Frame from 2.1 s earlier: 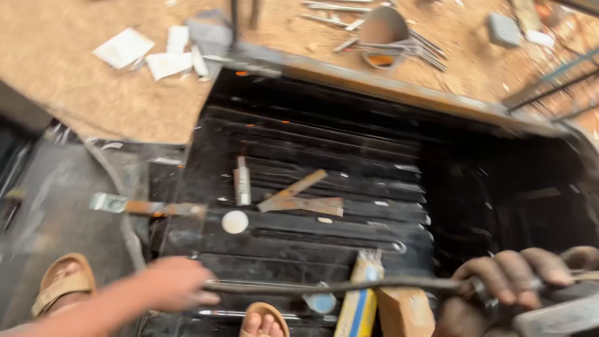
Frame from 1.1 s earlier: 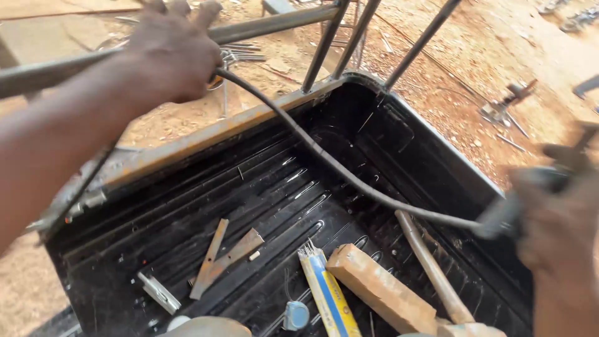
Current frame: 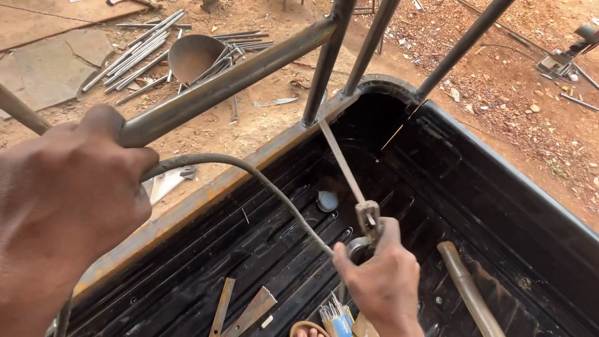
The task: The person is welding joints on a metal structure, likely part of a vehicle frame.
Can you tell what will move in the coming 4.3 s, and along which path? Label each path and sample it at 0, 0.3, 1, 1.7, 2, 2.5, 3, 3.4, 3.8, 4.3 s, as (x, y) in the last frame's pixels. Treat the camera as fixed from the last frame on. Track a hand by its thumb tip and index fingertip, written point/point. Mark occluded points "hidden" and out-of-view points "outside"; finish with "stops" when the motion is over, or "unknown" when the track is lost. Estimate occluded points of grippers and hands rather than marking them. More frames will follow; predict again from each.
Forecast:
welding electrode holder with rod: (367, 234) (377, 232) (389, 243) (378, 244) (377, 245) (364, 234) (370, 232) (372, 235) (382, 233) (397, 221)
dark grey welding cable: (253, 171) (255, 167) (240, 177) (243, 180) (248, 175) (273, 183) (301, 179) (293, 183) (292, 186) (295, 188)
left hand: (131, 179)/(139, 162) (127, 184)/(138, 161) (112, 192)/(132, 159) (118, 184)/(139, 157) (120, 187)/(135, 158) (197, 192)/(183, 189) (243, 169)/(227, 187) (227, 159)/(214, 184) (228, 156)/(215, 176) (227, 149)/(220, 150)
right hand: (339, 241)/(370, 228) (349, 236)/(380, 229) (365, 237)/(379, 235) (361, 238)/(373, 236) (349, 250)/(375, 241) (333, 245)/(366, 223) (337, 248)/(375, 229) (342, 255)/(374, 239) (353, 255)/(384, 238) (365, 241)/(393, 231)

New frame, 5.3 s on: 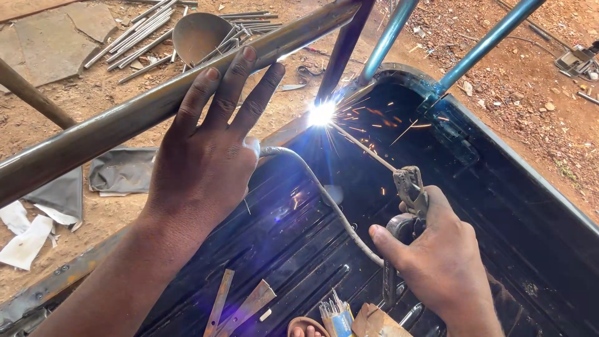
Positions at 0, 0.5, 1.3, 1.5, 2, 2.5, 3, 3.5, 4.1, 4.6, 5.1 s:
welding electrode holder with rod: (408, 212) (411, 214) (393, 214) (394, 215) (417, 265) (387, 238) (387, 239) (387, 234) (384, 233) (372, 235) (360, 229)
dark grey welding cable: (309, 171) (310, 172) (306, 167) (307, 166) (311, 163) (320, 147) (321, 146) (320, 145) (319, 141) (329, 136) (333, 136)
left hand: (242, 133)/(241, 122) (238, 132)/(222, 155) (239, 127)/(230, 132) (242, 124)/(228, 128) (237, 126)/(226, 141) (237, 118)/(226, 126) (234, 115)/(216, 125) (229, 123)/(217, 125) (234, 113)/(219, 125) (230, 115)/(221, 119) (230, 116)/(221, 118)
right hand: (374, 231)/(402, 207) (376, 226)/(406, 210) (357, 228)/(394, 210) (362, 233)/(393, 214) (378, 256)/(395, 256) (370, 224)/(375, 230) (370, 227)/(374, 232) (367, 222)/(375, 223) (363, 219)/(371, 224) (357, 219)/(366, 224) (351, 217)/(362, 218)

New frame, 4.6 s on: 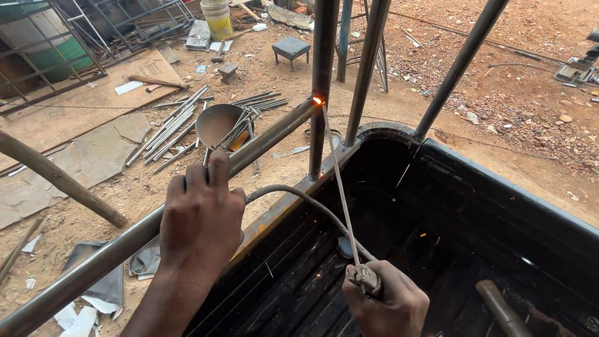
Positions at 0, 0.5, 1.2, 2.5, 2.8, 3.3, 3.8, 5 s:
welding electrode holder with rod: (368, 281) (356, 277) (358, 276) (358, 275) (364, 272) (371, 274) (365, 271) (364, 271)

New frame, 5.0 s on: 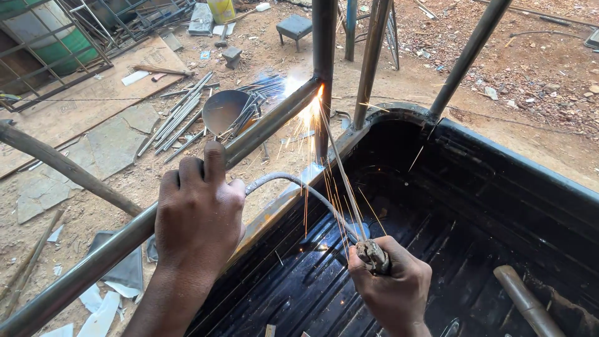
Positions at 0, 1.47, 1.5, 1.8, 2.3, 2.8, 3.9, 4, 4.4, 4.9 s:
welding electrode holder with rod: (373, 257) (518, 185) (504, 178) (438, 163) (435, 157) (424, 157) (415, 161) (415, 162) (416, 162) (428, 155)
dark grey welding cable: (307, 187) (350, 79) (342, 64) (304, 101) (310, 117) (309, 113) (305, 111) (305, 113) (306, 110) (309, 117)
left hand: (231, 190)/(216, 199) (178, 51)/(170, 58) (179, 38)/(167, 47) (208, 63)/(199, 68) (206, 66)/(186, 66) (201, 71)/(185, 71) (202, 73)/(175, 52) (201, 75)/(175, 52) (205, 71)/(182, 60) (200, 76)/(189, 72)
right hand: (354, 248)/(360, 254) (433, 183)/(476, 167) (422, 178)/(469, 150) (391, 179)/(443, 123) (383, 169)/(437, 121) (376, 169)/(423, 135) (371, 172)/(414, 142) (370, 176)/(415, 135) (371, 173)/(413, 133) (379, 171)/(424, 145)

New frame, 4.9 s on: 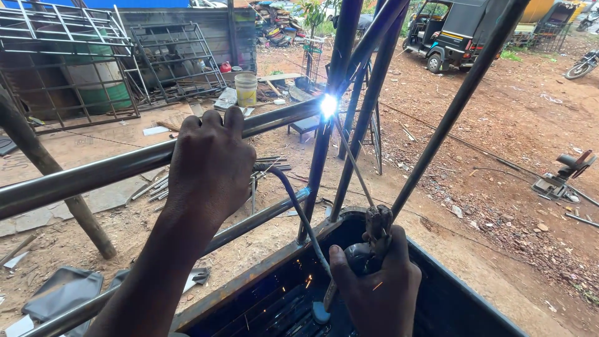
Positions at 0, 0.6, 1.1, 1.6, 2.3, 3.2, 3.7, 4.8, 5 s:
welding electrode holder with rod: (370, 243) (374, 244) (373, 245) (399, 259) (384, 245) (379, 243) (378, 239) (444, 150) (409, 48)
dark grey welding cable: (296, 201) (296, 202) (295, 203) (298, 207) (299, 204) (303, 206) (304, 205) (303, 86) (296, 51)
left hand: (234, 162)/(227, 158) (233, 165)/(221, 154) (241, 169)/(224, 159) (230, 161)/(222, 153) (236, 163)/(224, 165) (238, 168)/(229, 159) (241, 167)/(230, 162) outside outside
right hand: (336, 248)/(369, 236) (339, 249)/(368, 242) (339, 249)/(369, 238) (371, 252)/(396, 251) (353, 241)/(382, 231) (347, 242)/(376, 229) (347, 241)/(378, 225) (402, 154)/(474, 121) (366, 69)/outside

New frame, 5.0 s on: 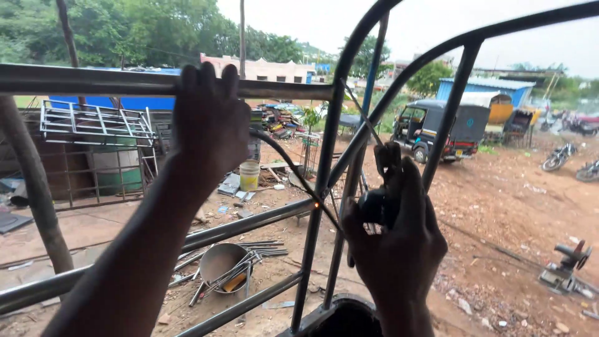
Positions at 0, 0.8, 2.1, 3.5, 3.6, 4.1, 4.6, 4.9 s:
welding electrode holder with rod: (382, 192) (369, 186) (354, 196) (355, 197) (354, 198) (351, 200) (349, 200) (439, 263)
dark grey welding cable: (304, 184) (286, 194) (288, 198) (284, 199) (284, 198) (285, 197) (284, 196) (299, 208)
left hand: (235, 128)/(224, 126) (231, 134)/(217, 135) (229, 134)/(214, 133) (232, 138)/(216, 134) (231, 133)/(219, 135) (235, 131)/(221, 135) (233, 135)/(219, 132) (238, 128)/(225, 133)
right hand: (354, 202)/(406, 156) (345, 195)/(381, 148) (334, 209)/(373, 162) (331, 212)/(372, 165) (332, 210)/(373, 164) (333, 212)/(367, 165) (329, 214)/(367, 167) (423, 247)/(438, 246)

